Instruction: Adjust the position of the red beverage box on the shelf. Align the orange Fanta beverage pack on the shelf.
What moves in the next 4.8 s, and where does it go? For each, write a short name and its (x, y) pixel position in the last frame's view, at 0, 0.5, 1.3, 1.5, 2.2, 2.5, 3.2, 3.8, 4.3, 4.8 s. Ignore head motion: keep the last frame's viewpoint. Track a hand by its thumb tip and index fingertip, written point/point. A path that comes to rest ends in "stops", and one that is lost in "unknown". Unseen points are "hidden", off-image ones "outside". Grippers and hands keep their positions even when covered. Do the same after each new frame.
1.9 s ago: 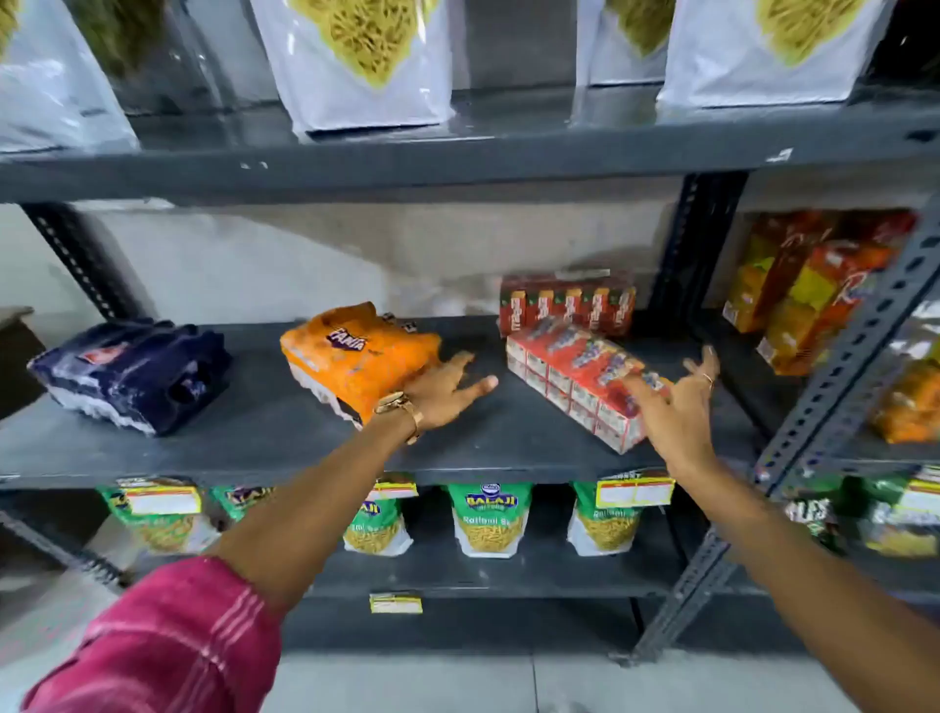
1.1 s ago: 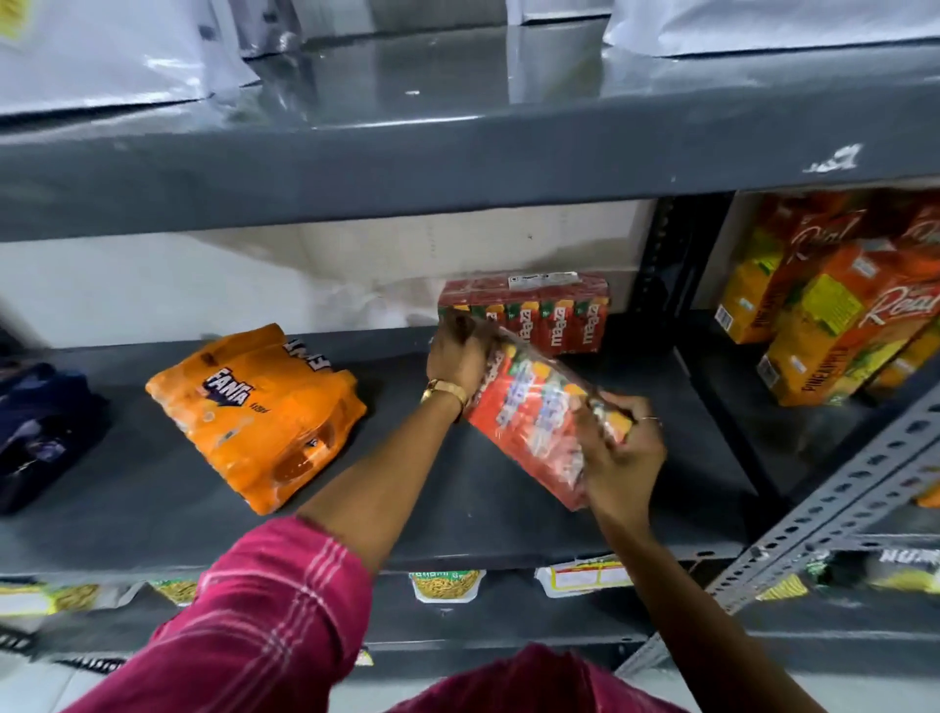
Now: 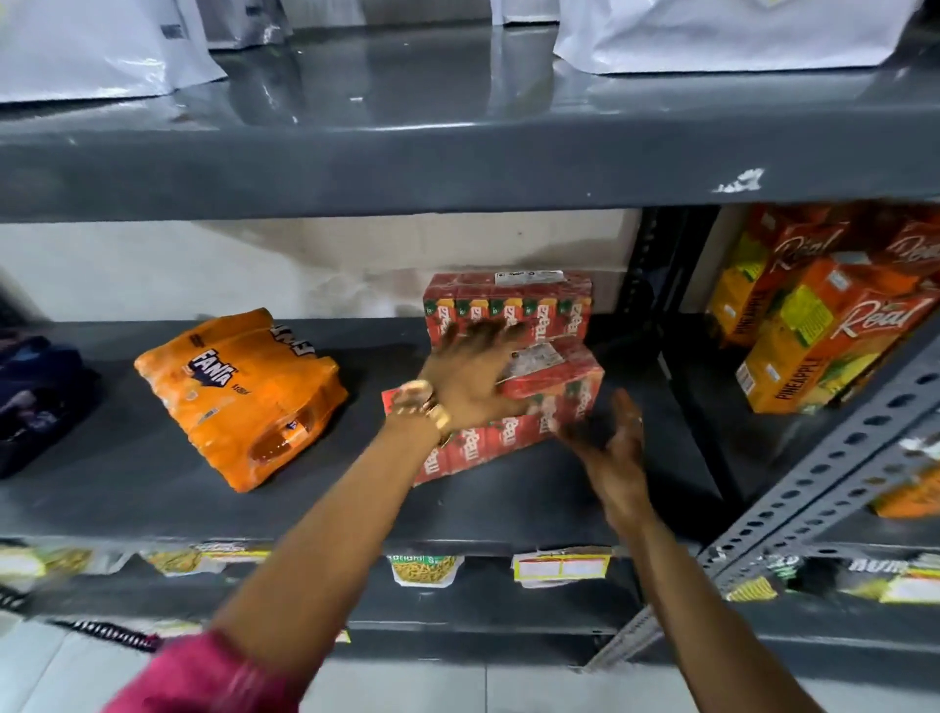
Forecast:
red Maaza juice box pack: (507, 412) (506, 427) (523, 484) (528, 489) (639, 477) stops
orange Fanta bottle pack: (241, 394) (241, 394) (241, 394) (241, 394) (254, 397) (245, 399) (195, 398) (218, 400) (226, 453) (225, 452)
left hand: (536, 408)/(521, 317) (469, 507)/(416, 452) (449, 541)/(413, 510) (448, 541)/(414, 508) (224, 341)/(192, 323) (219, 326)/(193, 338) (148, 318)/(178, 369) (127, 471)/(148, 427) (148, 541)/(125, 493) (141, 542)/(119, 501)
right hand: (547, 431)/(607, 394) (592, 468)/(592, 457) (611, 547)/(637, 510) (617, 536)/(634, 512) (210, 450)/(302, 434) (226, 384)/(282, 406) (82, 474)/(230, 408) (281, 385)/(279, 387) (247, 548)/(298, 492) (268, 543)/(307, 501)

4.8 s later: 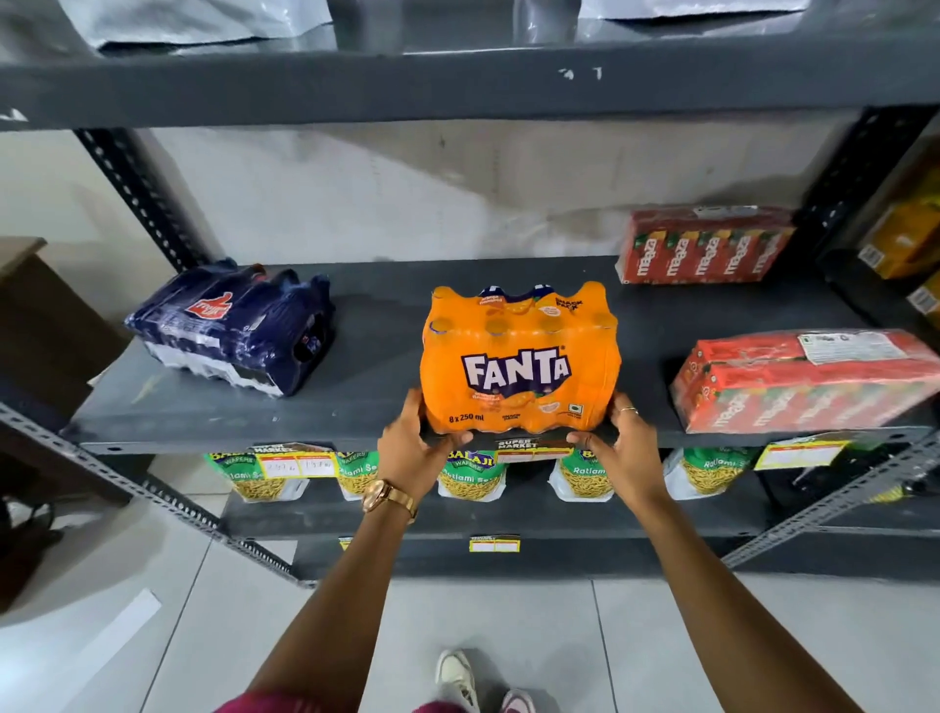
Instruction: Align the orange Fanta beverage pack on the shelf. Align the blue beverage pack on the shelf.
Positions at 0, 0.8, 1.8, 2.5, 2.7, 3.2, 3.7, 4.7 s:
blue Thums Up bottle pack: (232, 326) (296, 331) (326, 326) (333, 329) (332, 356) (324, 374) (308, 374) (197, 373)
left hand: (472, 435)/(438, 404) (203, 259)/(175, 244) (156, 233)/(193, 296) (178, 359)/(175, 343) (194, 422)/(163, 380) (165, 436)/(143, 392) (152, 434)/(121, 390) (429, 453)/(379, 388)
right hand: (565, 437)/(588, 403) (251, 329)/(319, 342) (180, 379)/(264, 306) (278, 364)/(310, 350) (273, 400)/(304, 379) (260, 443)/(301, 400) (260, 437)/(297, 402) (564, 421)/(622, 389)

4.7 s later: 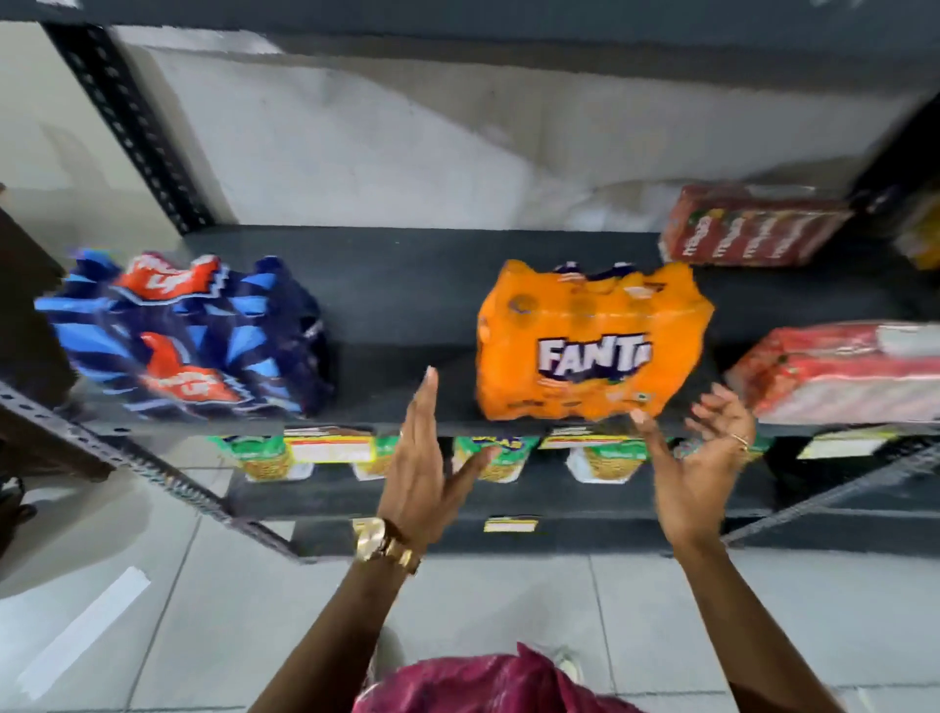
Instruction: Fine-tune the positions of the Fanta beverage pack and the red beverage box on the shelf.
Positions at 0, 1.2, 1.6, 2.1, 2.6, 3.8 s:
red Maaza juice box pack: (852, 373) (852, 373) (852, 373) (823, 364) (837, 369) (849, 372)
orange Fanta bottle pack: (590, 343) (544, 341) stops
left hand: (493, 444)/(431, 371) (505, 414)/(466, 381) (791, 482)/(743, 398) (757, 410)/(719, 374) (787, 410)/(733, 383) (766, 424)/(740, 400)
right hand: (634, 412)/(700, 380) (593, 425)/(616, 378) outside (900, 403)/(904, 387) (898, 425)/(907, 395) (901, 423)/(920, 413)

